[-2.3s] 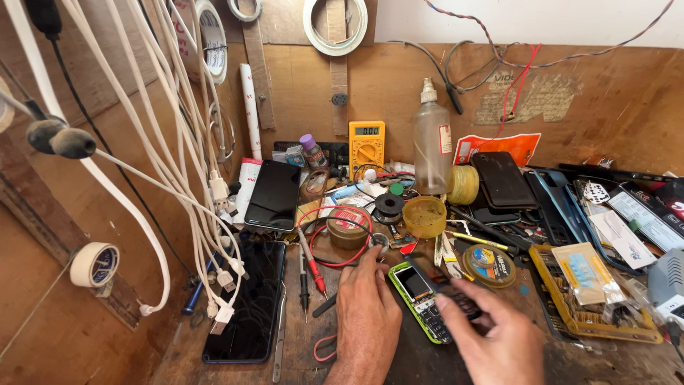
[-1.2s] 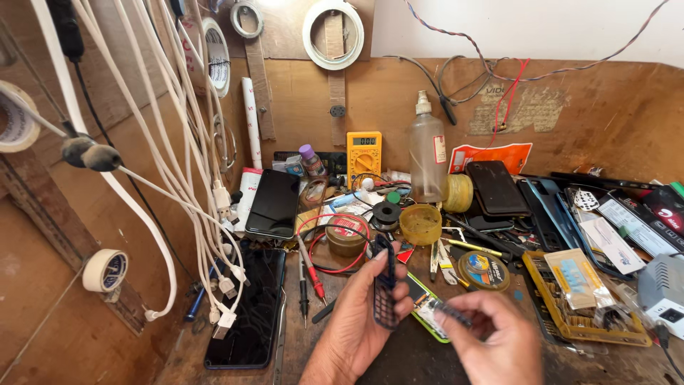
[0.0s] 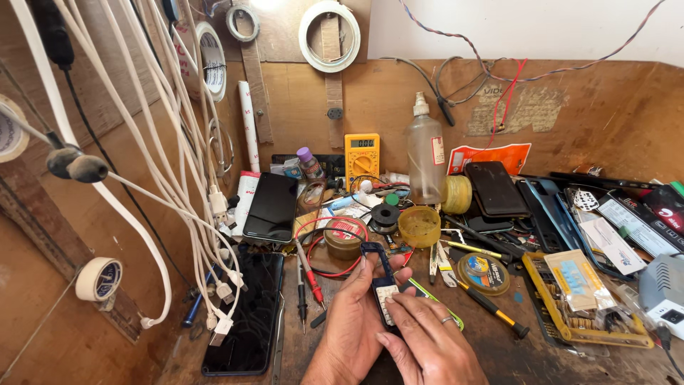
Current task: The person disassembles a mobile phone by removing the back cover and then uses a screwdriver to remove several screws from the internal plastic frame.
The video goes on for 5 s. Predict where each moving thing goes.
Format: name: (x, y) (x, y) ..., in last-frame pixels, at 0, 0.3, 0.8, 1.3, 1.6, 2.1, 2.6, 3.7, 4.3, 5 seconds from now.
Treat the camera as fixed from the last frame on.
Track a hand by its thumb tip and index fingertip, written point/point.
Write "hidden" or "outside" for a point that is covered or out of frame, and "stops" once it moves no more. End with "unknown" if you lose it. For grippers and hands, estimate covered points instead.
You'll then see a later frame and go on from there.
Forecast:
black phone front cover: (383, 287) (386, 269) (424, 273) (429, 282) (431, 269) (431, 268) (427, 283) (413, 272) stops
rubber phone keypad: (389, 304) (406, 302) (430, 300) (436, 308) (437, 295) (435, 295) (433, 312) (427, 294) (431, 296) (434, 291)
left hand: (361, 260)/(384, 257) (388, 269)/(391, 247) (415, 293)/(415, 286) (420, 303)/(422, 295) (417, 299)/(419, 286) (417, 296)/(417, 282) (417, 299)/(419, 296) (410, 294)/(408, 291) (412, 292)/(415, 284) (407, 287)/(410, 287)
right hand: (383, 334)/(390, 303) (405, 311)/(409, 287) (448, 287)/(438, 283) (456, 291)/(446, 295) (456, 293)/(445, 287) (454, 297)/(446, 290) (453, 297)/(444, 296) (418, 315)/(435, 273) (419, 307)/(437, 270) (423, 302)/(437, 268)

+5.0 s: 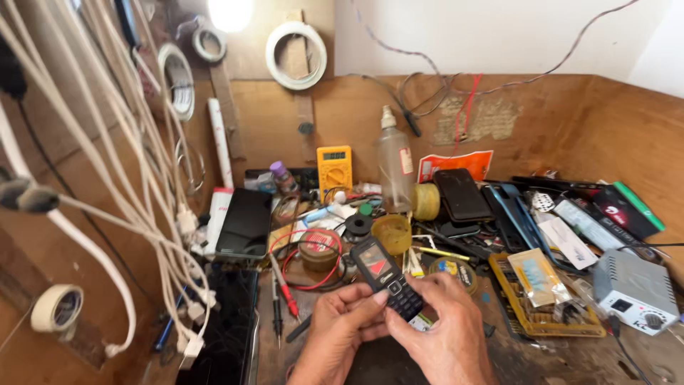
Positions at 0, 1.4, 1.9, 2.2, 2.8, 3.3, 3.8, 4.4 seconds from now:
lime green phone body: (421, 320) (421, 320) (384, 313) (387, 307) (396, 309) stops
black phone front cover: (387, 279) (402, 309) (397, 309) (398, 307) (400, 309) (400, 309) (401, 307) (395, 308)
rubber phone keypad: (403, 301) (418, 325) (412, 322) (411, 317) (414, 321) (413, 322) (413, 316) (412, 321)
left hand: (378, 299)/(381, 297) (347, 297)/(343, 264) (386, 311)/(351, 263) (415, 333)/(365, 259) (423, 342)/(361, 263) (425, 346)/(358, 260) (419, 356)/(367, 264) (409, 348)/(352, 248)
right hand: (393, 312)/(406, 278) (433, 307)/(432, 308) (426, 304)/(425, 309) (426, 306)/(426, 309) (426, 307)/(426, 309) (423, 306)/(424, 310) (391, 323)/(411, 290) (385, 330)/(403, 291)

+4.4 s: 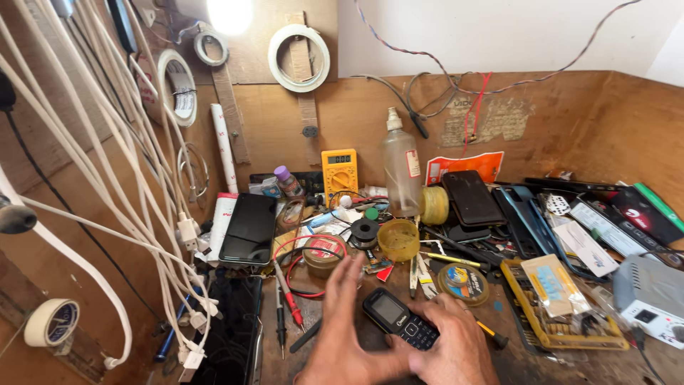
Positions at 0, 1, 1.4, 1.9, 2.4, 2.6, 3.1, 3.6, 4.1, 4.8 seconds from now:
lime green phone body: (400, 322) (408, 318) (412, 322) (408, 314) (401, 308) (401, 300) (398, 294) (395, 296) (399, 294) (412, 312)
black phone front cover: (401, 319) (407, 314) (408, 319) (405, 313) (397, 306) (398, 297) (397, 290) (396, 292) (399, 289) hidden
rubber phone keypad: (418, 333) (418, 335) (423, 339) (420, 332) (412, 323) (415, 311) hidden hidden hidden hidden
left hand: (416, 364)/(355, 257) (384, 292)/(392, 282) (388, 295)/(392, 283) (381, 292)/(387, 283) (371, 285)/(379, 277) (367, 280)/(372, 272) (389, 287)/(376, 255) (385, 286)/(378, 257) (382, 283)/(377, 268) (404, 313)/(399, 301)
right hand: (390, 342)/(409, 300) (416, 290)/(409, 280) (399, 280)/(393, 282) (406, 297)/(403, 293) (413, 307)/(412, 287) (407, 330)/(413, 290) (416, 317)/(414, 296) (418, 315)/(408, 291) (419, 314)/(418, 291) (419, 318)/(418, 301)

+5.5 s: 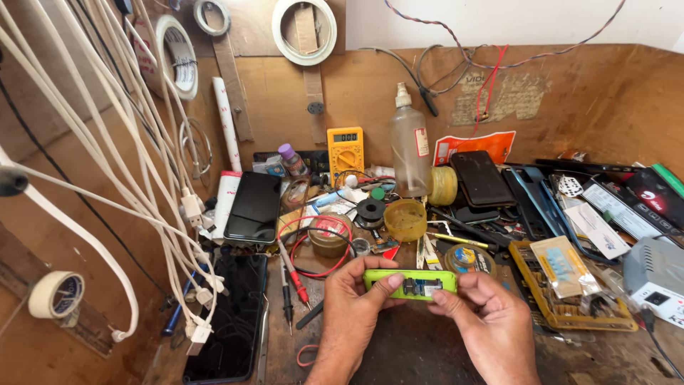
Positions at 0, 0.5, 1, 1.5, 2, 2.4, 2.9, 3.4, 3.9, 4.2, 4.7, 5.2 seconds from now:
lime green phone body: (410, 284) (419, 274) (409, 277) (413, 270) (404, 274) (414, 286) (400, 269) (414, 282) (412, 293) (417, 298) (411, 298) (387, 260)
black phone front cover: hidden hidden hidden (463, 290) (412, 268) hidden hidden hidden hidden hidden hidden (393, 267)
left hand: (398, 276)/(398, 267) (404, 284)/(405, 261) (403, 284)/(404, 267) (385, 268)/(377, 242) (380, 267)/(382, 256) (388, 273)/(394, 264) (359, 260)/(369, 252) (417, 302)/(400, 260) (417, 312)/(397, 280) (425, 315)/(401, 277) (415, 314)/(395, 274) (376, 269)/(375, 258)
right hand: (440, 291)/(443, 282) (446, 283)/(455, 261) (422, 281)/(426, 266) (427, 275)/(434, 260) (420, 287)/(428, 269) (410, 287)/(416, 273) (424, 282)/(439, 238) (447, 270)/(441, 250) (531, 275)/(536, 264) (511, 285)/(512, 275) (472, 308)/(469, 279) (468, 314)/(469, 280)

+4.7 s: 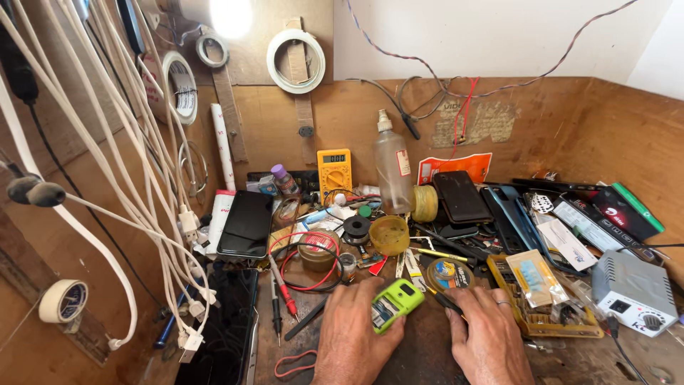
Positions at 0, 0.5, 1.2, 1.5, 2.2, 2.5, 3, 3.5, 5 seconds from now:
lime green phone body: (394, 305) (371, 269) (368, 300) (374, 306) (374, 310) (374, 311) (372, 310) (367, 311) (379, 320)
black and orange screwdriver: (451, 306) (453, 314) (411, 296) stops
left hand: (399, 320)/(380, 282) (361, 277)/(361, 267) (367, 273)/(366, 252) (364, 273)/(376, 258) (349, 266)/(380, 269) (351, 265)/(380, 266) (368, 276)/(379, 267) (361, 275)/(371, 270) (384, 290)/(397, 292)
right hand: (453, 315)/(450, 288) (450, 320)/(449, 288) (436, 275)/(439, 263) (443, 267)/(448, 261) (420, 266)/(425, 262) (427, 268)/(430, 264) (429, 280)/(432, 276) (418, 313)/(420, 304) (383, 276)/(383, 279)

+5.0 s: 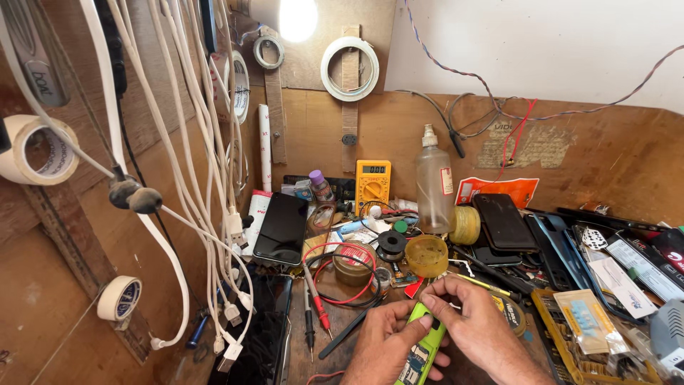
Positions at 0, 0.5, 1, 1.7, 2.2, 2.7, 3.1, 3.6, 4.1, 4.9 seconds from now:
yellow-green screwdriver with black cap: (484, 284) (484, 284) (476, 285) (493, 289) (474, 300) (467, 303) (465, 297) (490, 298) (478, 301) (463, 297)
left hand: (429, 316)/(441, 319) (427, 314)/(438, 316) (427, 315)/(436, 313) (430, 320)/(435, 316) (430, 320)/(440, 315) (430, 320)/(439, 314) (429, 320)/(433, 301) (429, 320)/(435, 302) (430, 319)/(435, 311) (428, 321)/(435, 309)
right hand: (426, 300)/(424, 303) (499, 275)/(495, 270) (491, 292)/(496, 288) (490, 293)/(489, 281) (470, 303)/(488, 272) (467, 306)/(483, 275) (463, 302)/(475, 274) (487, 298)/(507, 274) (475, 303)/(495, 276) (454, 298)/(468, 279)

